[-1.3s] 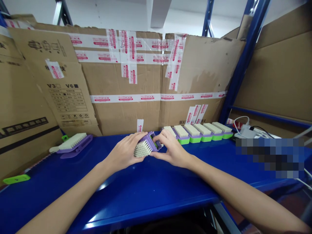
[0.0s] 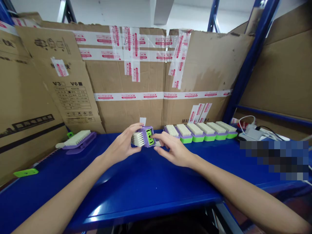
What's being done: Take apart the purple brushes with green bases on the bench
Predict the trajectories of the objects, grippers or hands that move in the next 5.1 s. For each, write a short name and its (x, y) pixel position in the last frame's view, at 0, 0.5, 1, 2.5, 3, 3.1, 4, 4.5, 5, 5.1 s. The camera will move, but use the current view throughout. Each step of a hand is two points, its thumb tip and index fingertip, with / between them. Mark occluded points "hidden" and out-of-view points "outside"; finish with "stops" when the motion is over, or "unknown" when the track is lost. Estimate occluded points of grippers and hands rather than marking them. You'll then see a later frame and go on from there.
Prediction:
purple brush with white bristles: (143, 137) (142, 136) (145, 136) (149, 138) (144, 135) (144, 133) (143, 135) (143, 135) (141, 132) (141, 132)
green pusher plate with metal spring: (150, 137) (150, 139) (151, 145) hidden hidden hidden hidden hidden hidden hidden
green brush end cap: hidden hidden (136, 121) hidden hidden hidden (144, 119) hidden hidden hidden
left hand: (140, 144)/(144, 127) (137, 140)/(144, 129) (135, 139)/(147, 132) (140, 141)/(147, 126) (143, 136)/(136, 123) (146, 139)/(135, 121) (145, 139)/(136, 120) (140, 131)/(136, 123) (139, 130)/(133, 120) (141, 135)/(131, 118)
right hand: (156, 148)/(151, 140) (157, 142)/(158, 143) (151, 152)/(155, 147) (157, 146)/(158, 143) (153, 148)/(155, 143) (153, 148)/(154, 142) (154, 149)/(152, 139) (153, 147)/(151, 140) stops

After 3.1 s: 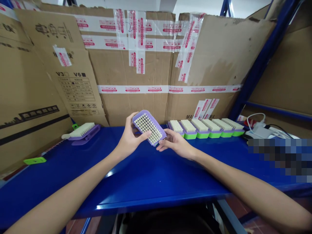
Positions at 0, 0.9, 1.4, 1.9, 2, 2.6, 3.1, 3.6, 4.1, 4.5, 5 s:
purple brush with white bristles: (149, 127) (148, 129) (147, 129) (146, 126) (145, 126) (147, 128) (147, 127) (143, 125) (136, 122) (132, 119) (128, 116)
green pusher plate with metal spring: hidden hidden hidden hidden hidden (155, 146) (156, 145) (159, 144) (160, 143) (162, 143) (164, 141)
left hand: (151, 133)/(140, 115) (149, 133)/(141, 114) (144, 125)/(140, 116) (143, 124)/(137, 114) (146, 129)/(135, 112) (147, 129)/(137, 111) (148, 131)/(139, 111) (140, 120)/(136, 113) (133, 116)/(129, 113) (128, 113)/(125, 111) (127, 111)/(120, 108)
right hand: (157, 143)/(158, 136) (159, 144)/(156, 133) (157, 142)/(156, 134) (156, 143)/(156, 135) (157, 142)/(157, 136) (156, 142)/(156, 138) (155, 147)/(155, 141) (156, 141)/(157, 142) (156, 140)/(158, 142) (155, 141)/(160, 141) (156, 140)/(162, 139)

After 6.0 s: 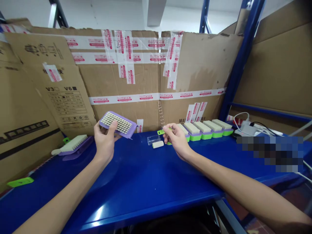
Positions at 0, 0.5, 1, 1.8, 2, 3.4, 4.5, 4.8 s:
purple brush with white bristles: (118, 125) (121, 126) (119, 125) (125, 128) (129, 131) (141, 151) (149, 135) (151, 130)
green pusher plate with metal spring: (161, 132) (160, 133) (158, 138) (158, 158) stops
green brush end cap: hidden hidden hidden hidden hidden (155, 139) (136, 139) (137, 134)
left hand: (117, 120)/(108, 119) (118, 122)/(111, 120) (116, 121)/(109, 120) (123, 124)/(115, 120) (128, 126)/(120, 121) (139, 133)/(145, 129) (136, 130)/(142, 130) (140, 135)/(141, 132)
right hand: (163, 127)/(165, 129) (162, 128)/(164, 130) (159, 130)/(162, 135) (154, 153)/(161, 152) (153, 149)/(159, 149) (152, 146)/(150, 133) (153, 142)/(148, 134) (160, 132)/(153, 137)

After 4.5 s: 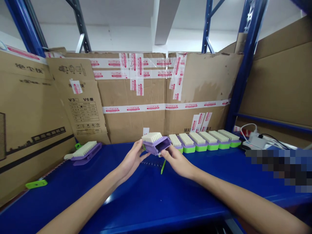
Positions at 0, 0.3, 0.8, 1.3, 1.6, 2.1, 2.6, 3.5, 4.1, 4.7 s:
purple brush with white bristles: (156, 144) (158, 139) (153, 138) (152, 139) (147, 144) (150, 160) (148, 165) (155, 148) (150, 145) (151, 147)
green brush end cap: (144, 147) (145, 143) (140, 142) (138, 139) (135, 135) (152, 142) (159, 145) (171, 151) (164, 148) (165, 151)
left hand: (143, 138)/(149, 139) (148, 144)/(148, 140) (144, 140)/(141, 137) (145, 140)/(141, 136) (140, 136)/(141, 135) (150, 143)/(152, 144) (150, 145)/(155, 150) (153, 156)/(150, 139) (145, 143)/(144, 136) (147, 147)/(145, 135)
right hand: (160, 151)/(155, 143) (167, 141)/(159, 146) (166, 140)/(163, 138) (169, 136)/(163, 136) (160, 147)/(160, 139) (159, 152)/(159, 139) (157, 180)/(153, 140) (159, 150)/(164, 140) (161, 148)/(159, 141) (162, 151)/(161, 140)

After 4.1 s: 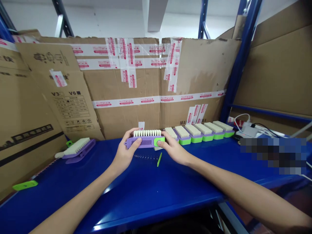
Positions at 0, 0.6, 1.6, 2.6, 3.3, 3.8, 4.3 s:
green brush end cap: (159, 142) (160, 145) (160, 149) (160, 146) (163, 147) (164, 146) (160, 147)
left hand: (140, 137)/(139, 130) (142, 141)/(140, 129) (142, 145)/(140, 129) (142, 142)/(140, 130) (145, 146)/(142, 131) (144, 144)/(143, 132) (142, 142)/(140, 129)
right hand: (156, 141)/(154, 134) (158, 144)/(156, 134) (158, 150)/(158, 130) (156, 148)/(157, 131) (153, 151)/(158, 130) (154, 150)/(157, 132) (161, 147)/(156, 131)

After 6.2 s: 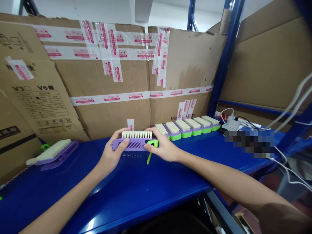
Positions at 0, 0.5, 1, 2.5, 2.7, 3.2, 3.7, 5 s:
purple brush with white bristles: (134, 141) (131, 140) (121, 139) (119, 138) (122, 140) (131, 142) (136, 138) (128, 139)
green brush end cap: (153, 144) (153, 146) (148, 146) (152, 160) (150, 162) stops
left hand: (128, 137)/(130, 131) (117, 128)/(128, 130) (105, 126)/(111, 132) (95, 129)/(108, 132) (99, 127)/(112, 132) (117, 132)/(119, 130) (134, 143)/(124, 126) (125, 143)/(119, 136)
right hand: (143, 148)/(145, 134) (143, 150)/(142, 136) (140, 158)/(140, 137) (143, 161)/(150, 149) (140, 157)/(148, 144) (139, 157)/(142, 135) (144, 150)/(147, 127) (149, 144)/(150, 146)

